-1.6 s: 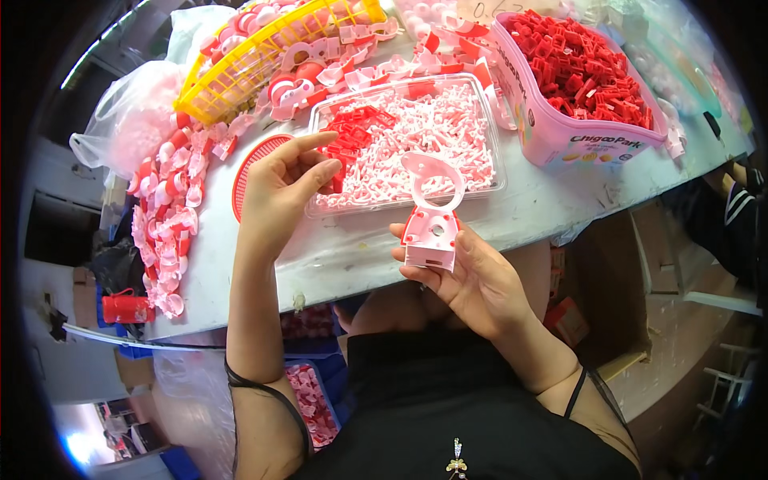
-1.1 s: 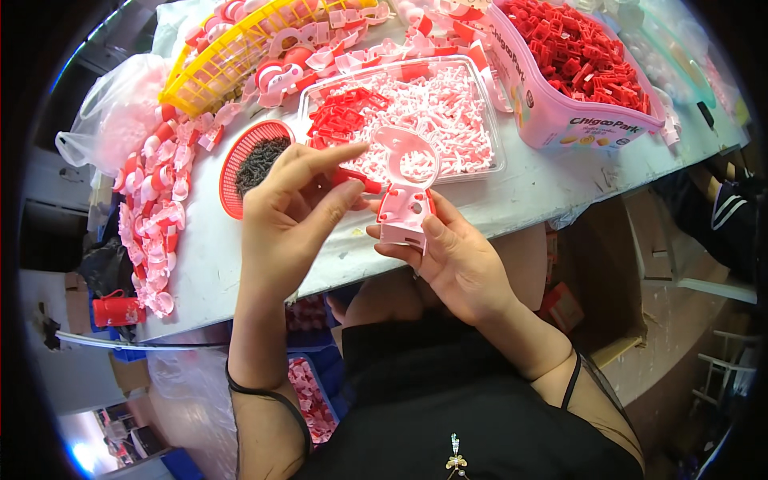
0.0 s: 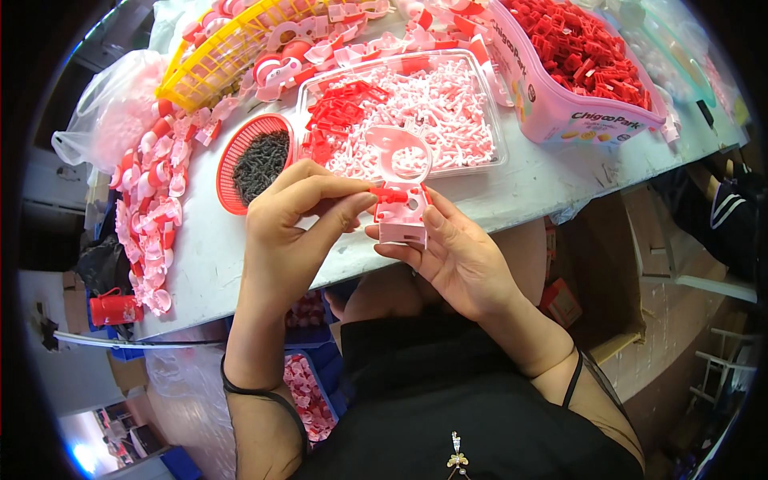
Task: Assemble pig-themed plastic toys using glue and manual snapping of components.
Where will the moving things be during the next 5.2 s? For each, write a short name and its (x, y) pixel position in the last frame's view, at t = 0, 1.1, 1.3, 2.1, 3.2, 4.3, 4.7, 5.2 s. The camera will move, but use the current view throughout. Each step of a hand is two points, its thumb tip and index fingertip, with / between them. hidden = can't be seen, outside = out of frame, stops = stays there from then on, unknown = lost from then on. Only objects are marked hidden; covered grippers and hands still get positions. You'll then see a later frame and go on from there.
pink and red pig body shell: (401, 199) (482, 199) (479, 197) (448, 194) (452, 210) (523, 238) (523, 258) (520, 257)
small red plastic insert: (390, 196) (482, 212) (479, 210) (449, 206) (453, 222) (526, 252) (526, 272) (523, 271)
left hand: (360, 198)/(363, 181) (376, 137)/(377, 123) (387, 144)/(384, 129) (388, 153)/(393, 136) (340, 8)/(341, 4) (448, 0)/outside outside outside
right hand: (432, 204)/(395, 182) (523, 208)/(469, 193) (519, 205)/(465, 190) (488, 201)/(438, 186) (490, 214)/(439, 204) (555, 246)/(498, 233) (555, 263)/(499, 252) (552, 265)/(497, 250)

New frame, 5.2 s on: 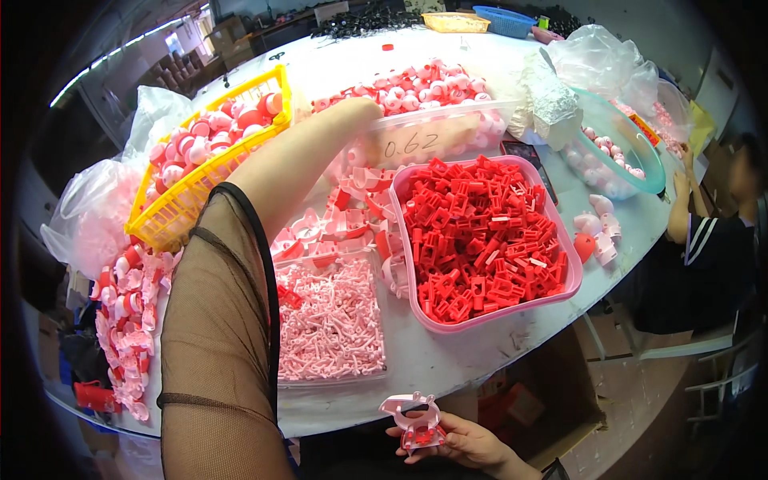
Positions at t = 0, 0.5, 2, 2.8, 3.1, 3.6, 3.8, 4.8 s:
pink and red pig body shell: (420, 427) (420, 430) (421, 424) (422, 423) (412, 423) (407, 430) (409, 432) (361, 427)
small red plastic insert: (422, 438) (422, 441) (425, 434) (426, 433) (416, 433) (411, 440) (414, 442) (364, 438)
handful of pink face balls: hidden hidden hidden hidden hidden (302, 93) (287, 141) (304, 276)
left hand: (373, 141)/(379, 128) (371, 145)/(378, 132) (345, 146)/(339, 139) (355, 146)/(346, 145) (357, 139)/(349, 150) (326, 82)/(318, 93) (316, 135)/(304, 139) (269, 317)/(234, 275)
right hand: (445, 436)/(404, 418) (444, 438)/(405, 420) (447, 431)/(407, 417) (449, 430)/(411, 412) (435, 438)/(402, 416) (434, 442)/(397, 419) (435, 441)/(398, 423) (392, 438)/(350, 415)

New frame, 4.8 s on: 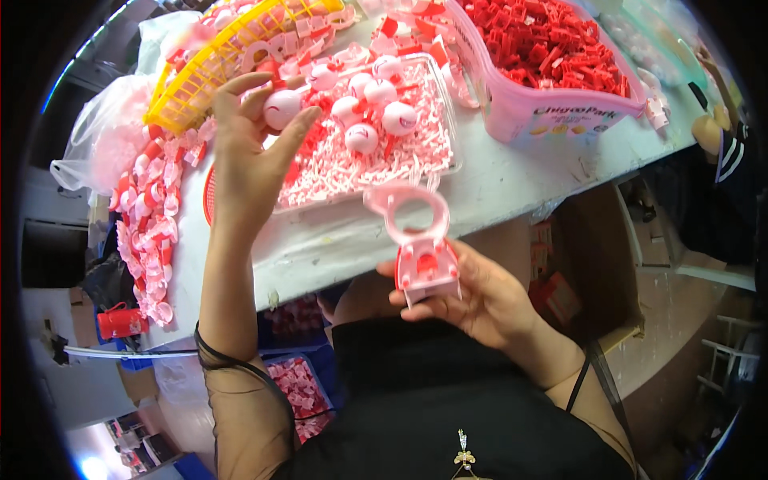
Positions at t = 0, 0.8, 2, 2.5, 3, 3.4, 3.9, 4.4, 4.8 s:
pink and red pig body shell: (422, 246) (386, 246) hidden (372, 259) (375, 271) (375, 273) (370, 275) (346, 289) (370, 288)
small red plastic insert: (426, 263) (389, 259) hidden (375, 271) (379, 285) (379, 287) (375, 289) (352, 302) (375, 301)
pink face ball with red stem: (283, 109) (311, 228) (261, 325) stops
left hand: (313, 110)/(274, 73) (327, 251)/(293, 201) (271, 330)/(250, 321) (256, 327)/(254, 320) (257, 326)/(248, 313) (261, 328)/(250, 318) (263, 327)/(248, 312) (253, 322)/(250, 308) (265, 325)/(248, 311)
right hand: (465, 254)/(407, 237) (421, 252)/(381, 235) unknown

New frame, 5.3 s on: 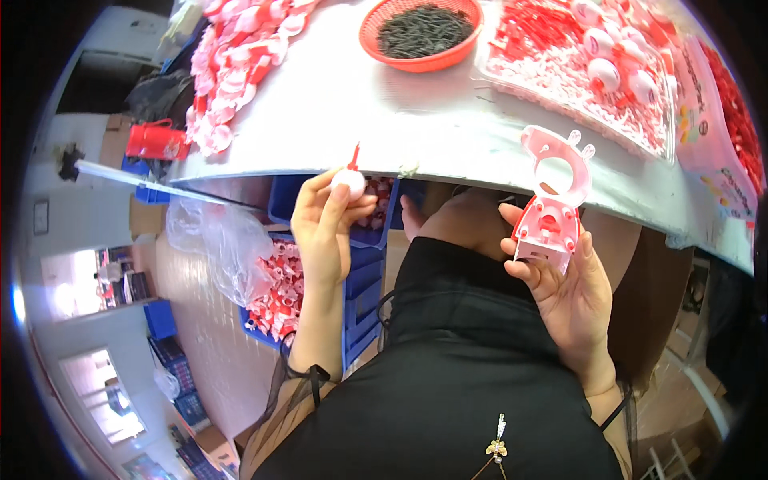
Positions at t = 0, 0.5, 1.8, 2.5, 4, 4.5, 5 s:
pink and red pig body shell: (552, 208) (524, 218) (537, 226) (515, 244) (516, 243) (509, 240) (520, 226)
small red plastic insert: (548, 223) (522, 234) (536, 242) (512, 249) (514, 257) (508, 254) (518, 240)
pink face ball with red stem: (348, 185) (352, 173) (357, 184) (502, 218) (520, 212) (514, 210) (525, 196)
left hand: (340, 184)/(341, 170) (332, 174)/(345, 164) (378, 195)/(350, 154) (500, 255)/(495, 165) (497, 229)/(518, 202) (493, 224)/(511, 198) (502, 211)/(508, 183)
right hand: (595, 226)/(539, 190) (570, 233)/(512, 199) (581, 247)/(528, 208) (550, 253)/(503, 214) (551, 262)/(517, 234) (545, 257)/(506, 235) (561, 241)/(515, 220)

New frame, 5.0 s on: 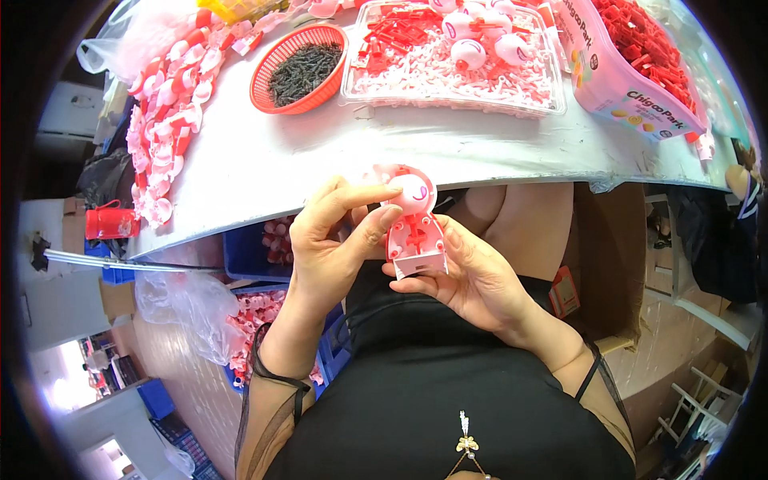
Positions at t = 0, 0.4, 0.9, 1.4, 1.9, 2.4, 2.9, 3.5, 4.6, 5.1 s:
pink and red pig body shell: (414, 223) (434, 209) (457, 186) (463, 177) (452, 185) (448, 191) (472, 177) (468, 178) (444, 206) (440, 205)
small red plastic insert: (415, 236) (435, 222) (458, 200) (463, 191) (451, 199) (449, 205) (471, 191) (468, 192) (444, 211) (445, 217)
pink face ball with red stem: (409, 194) (431, 177) (455, 158) (463, 149) (451, 155) (448, 162) (473, 148) (469, 151) hidden (429, 183)
small pink toy arm: hidden hidden hidden (421, 123) (425, 188) (425, 192) (440, 177) (437, 180) (411, 205) (410, 212)
small pink toy arm: hidden hidden hidden hidden hidden hidden hidden (419, 68) (473, 192) (459, 191)
left hand: (392, 215)/(389, 188) (370, 87)/(369, 66) (409, 70)/(395, 65) (406, 129)/(409, 120) (412, 192)/(412, 183) (420, 193)/(407, 187) (409, 66)/(402, 61) (409, 72)/(409, 66) (460, 177)/(459, 164) (483, 191)/(466, 169)
right hand: (455, 225)/(411, 219) (474, 215)/(428, 203) (495, 197)/(451, 183) (502, 187)/(454, 174) (493, 195)/(445, 182) (492, 201)/(446, 188) (516, 191)/(469, 173) (508, 193)/(464, 175) (486, 198)/(439, 199) (484, 201)/(438, 201)

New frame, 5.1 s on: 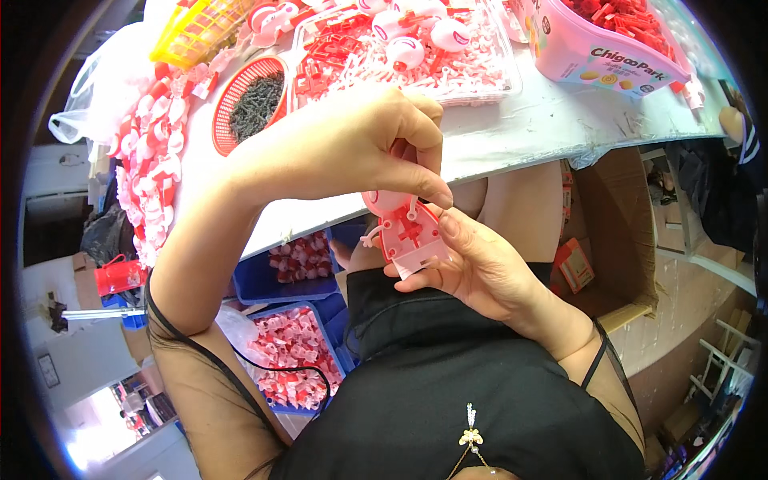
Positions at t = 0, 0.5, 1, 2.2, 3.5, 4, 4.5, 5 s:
pink and red pig body shell: (402, 220) (395, 242) (416, 205) (428, 182) (452, 170) (448, 173) (452, 173) (443, 181)
small red plastic insert: (409, 230) (403, 253) (418, 215) (430, 198) (450, 183) (446, 187) (449, 188) (442, 196)
pink face ball with red stem: (386, 199) (373, 219) hidden (426, 152) (457, 141) (452, 144) (455, 144) (447, 153)
handful of pink face balls: (416, 35) (416, 35) (416, 35) (416, 35) (428, 7) (429, 12) (422, 15) (422, 15)
small pink toy arm: (373, 233) (368, 264) (380, 211) (393, 189) (418, 166) (413, 171) (416, 171) (409, 180)
small pink toy arm: (414, 204) (409, 220) (446, 189) (465, 186) (487, 179) (483, 183) (486, 185) (478, 191)
left hand: (438, 200)/(419, 179) (432, 214)/(416, 200) (419, 181)/(425, 157) (350, 74)/(351, 64) (404, 49)/(416, 38) (407, 50)/(424, 36) (416, 59)/(415, 45) (395, 81)/(400, 69)
right hand: (445, 208)/(403, 214) (442, 227)/(390, 231) (458, 198)/(404, 193) (472, 196)/(422, 180) (484, 193)/(445, 162) (480, 198)/(440, 164) (483, 197)/(443, 164) (476, 206)/(436, 171)

